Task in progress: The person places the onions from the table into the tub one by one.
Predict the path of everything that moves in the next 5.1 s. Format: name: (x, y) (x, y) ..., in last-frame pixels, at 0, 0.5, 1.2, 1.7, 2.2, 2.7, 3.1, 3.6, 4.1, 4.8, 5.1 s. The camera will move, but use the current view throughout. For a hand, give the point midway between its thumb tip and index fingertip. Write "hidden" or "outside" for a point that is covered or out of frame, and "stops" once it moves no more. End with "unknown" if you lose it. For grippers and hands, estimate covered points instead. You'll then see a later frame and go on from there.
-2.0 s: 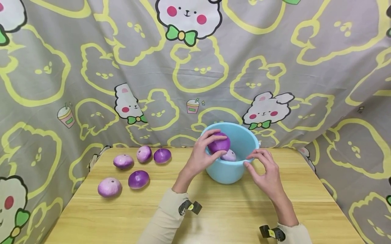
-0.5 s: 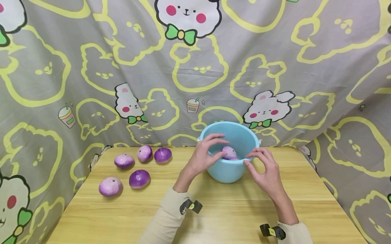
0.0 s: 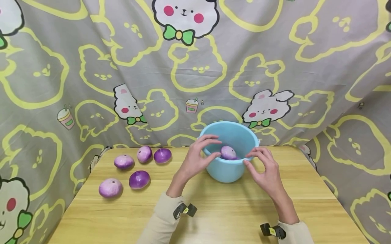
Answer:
left hand: (222, 149) (216, 151) (202, 150) (194, 148) (189, 148) (187, 148) (185, 149) (180, 149) (175, 150) (171, 151) (170, 152)

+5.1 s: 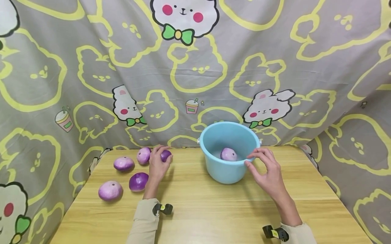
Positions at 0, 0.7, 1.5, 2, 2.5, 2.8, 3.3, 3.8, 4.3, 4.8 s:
dark purple onion: (164, 156) (164, 156) (165, 157) (164, 157) (164, 156) (165, 155) (164, 152) (163, 150) stops
left hand: (170, 153) (168, 155) (168, 156) (168, 156) (168, 155) (167, 154) (167, 151) (166, 149) (166, 148) (167, 146)

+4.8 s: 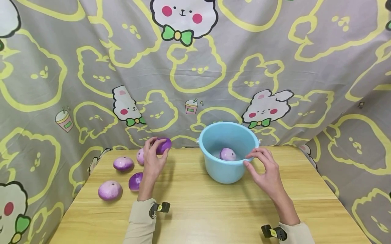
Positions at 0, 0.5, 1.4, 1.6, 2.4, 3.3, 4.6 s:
dark purple onion: (162, 146) (163, 144) (163, 142) (164, 142) (168, 141) (173, 141) (181, 141)
left hand: (166, 146) (167, 144) (167, 143) (168, 143) (172, 142) (177, 143) (184, 145)

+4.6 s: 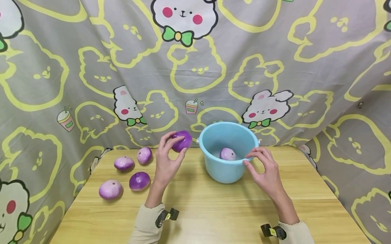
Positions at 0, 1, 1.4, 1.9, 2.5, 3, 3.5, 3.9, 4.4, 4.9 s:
dark purple onion: (181, 141) (187, 141) (189, 141) (193, 140) (196, 140) (199, 139) (203, 138) (206, 138) (210, 140) (214, 140)
left hand: (184, 145) (190, 144) (192, 144) (197, 143) (199, 143) (202, 142) (206, 142) (210, 142) (214, 142) (218, 143)

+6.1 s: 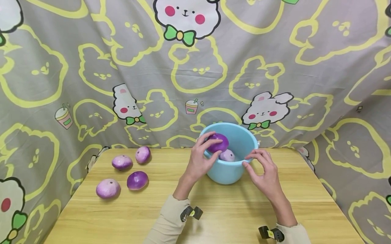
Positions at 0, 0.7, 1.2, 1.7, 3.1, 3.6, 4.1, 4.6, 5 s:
dark purple onion: (218, 144) (218, 146) (214, 154) stops
left hand: (222, 147) (223, 150) (221, 150) (218, 153) (208, 158) (204, 157) (199, 155) (195, 153) (192, 153)

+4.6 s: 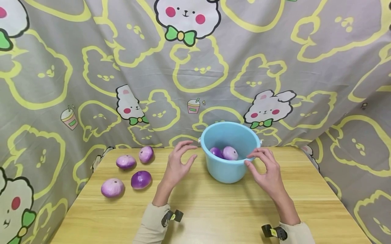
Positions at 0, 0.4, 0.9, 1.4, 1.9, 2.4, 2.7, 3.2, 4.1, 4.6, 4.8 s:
left hand: (197, 153) (194, 153) (189, 152) (184, 154) (179, 155) (173, 158) (169, 158) (162, 161) (154, 163) (151, 166) (151, 167)

